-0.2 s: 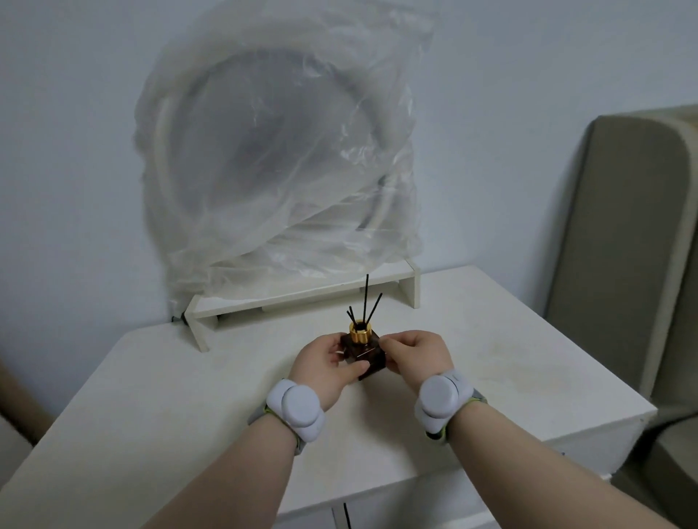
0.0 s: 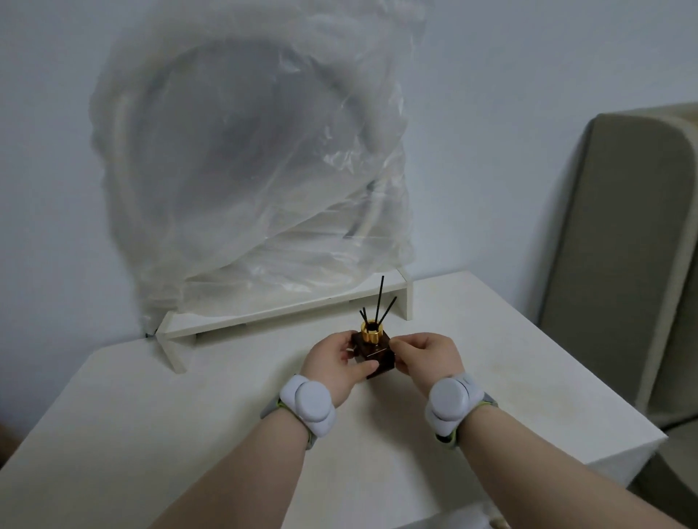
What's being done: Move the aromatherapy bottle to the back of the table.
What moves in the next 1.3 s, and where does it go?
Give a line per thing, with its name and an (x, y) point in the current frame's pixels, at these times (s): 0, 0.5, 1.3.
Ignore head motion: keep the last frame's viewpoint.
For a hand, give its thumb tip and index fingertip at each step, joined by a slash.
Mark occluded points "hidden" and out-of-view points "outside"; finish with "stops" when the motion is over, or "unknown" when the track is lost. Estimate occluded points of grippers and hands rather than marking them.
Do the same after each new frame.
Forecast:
dark reed diffuser bottle with gold cap: (374, 350) (400, 326) (395, 318)
left hand: (376, 364)/(372, 337) (401, 340)/(394, 316) (394, 337)/(370, 313)
right hand: (392, 343)/(385, 355) (419, 321)/(409, 324) (413, 311)/(413, 311)

